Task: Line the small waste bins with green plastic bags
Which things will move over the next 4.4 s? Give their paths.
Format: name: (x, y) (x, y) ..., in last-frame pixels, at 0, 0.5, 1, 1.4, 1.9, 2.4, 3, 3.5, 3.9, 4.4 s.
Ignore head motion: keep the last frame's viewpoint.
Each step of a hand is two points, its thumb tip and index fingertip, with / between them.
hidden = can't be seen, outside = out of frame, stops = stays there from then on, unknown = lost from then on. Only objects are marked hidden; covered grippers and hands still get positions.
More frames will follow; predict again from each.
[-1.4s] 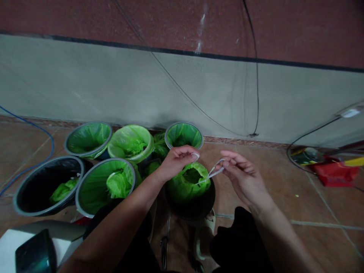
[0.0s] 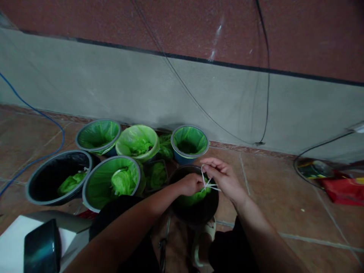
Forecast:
green drawstring plastic bag: (196, 196) (196, 194) (192, 195) (194, 191) (196, 190) (195, 192) (195, 189) (193, 188) (193, 189) (192, 191)
left hand: (205, 186)/(203, 192) (204, 186)/(204, 192) (202, 181)/(199, 188) (200, 178)/(199, 182) (198, 180)/(203, 177) (200, 175)/(204, 173) (197, 175)/(196, 176) (189, 176)/(188, 178) (197, 174)/(195, 178) (199, 177)/(200, 178)
right hand: (203, 167)/(200, 163) (203, 169)/(206, 160) (203, 186)/(199, 184) (200, 179)/(200, 182) unknown

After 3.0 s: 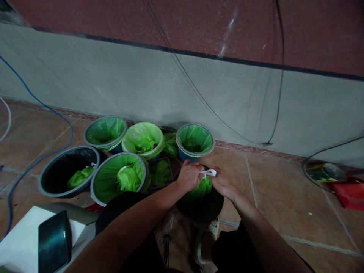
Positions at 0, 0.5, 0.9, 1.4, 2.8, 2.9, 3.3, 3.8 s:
left hand: (203, 174)/(202, 175) (194, 174)/(193, 176) (203, 173)/(201, 177) (205, 176)/(206, 177) (202, 177)/(201, 175) (202, 177)/(202, 176) (203, 177)/(206, 178) (204, 175)/(204, 176)

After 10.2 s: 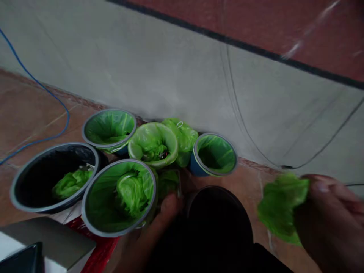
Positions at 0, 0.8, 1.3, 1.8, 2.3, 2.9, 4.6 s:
green drawstring plastic bag: (282, 206) outside outside (293, 229) outside (342, 258) (316, 220)
left hand: (182, 196)/(179, 197) (288, 240)/(259, 227) (272, 226)/(252, 221) (210, 196)/(201, 182) (296, 236)/(268, 220) (229, 195)/(239, 189) (219, 204)/(219, 180)
right hand: (313, 191)/(301, 195) (337, 265)/(352, 237) (291, 237)/(283, 250) outside (279, 236)/(259, 217) (292, 249)/(289, 228) outside

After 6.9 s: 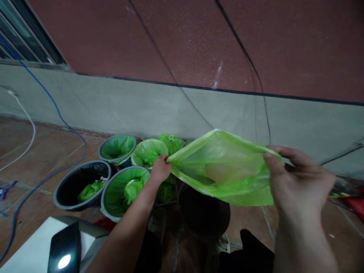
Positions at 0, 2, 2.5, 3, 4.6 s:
green drawstring plastic bag: (225, 167) (191, 203) (191, 207) (216, 213) (205, 206)
left hand: (169, 165)/(172, 164) (191, 193)/(190, 191) (191, 190)/(191, 190) (198, 185)/(198, 189) (193, 176)/(192, 181)
right hand: (264, 155)/(265, 149) (199, 196)/(198, 198) (206, 190)/(207, 192) (254, 224)/(249, 216) (209, 189)/(205, 189)

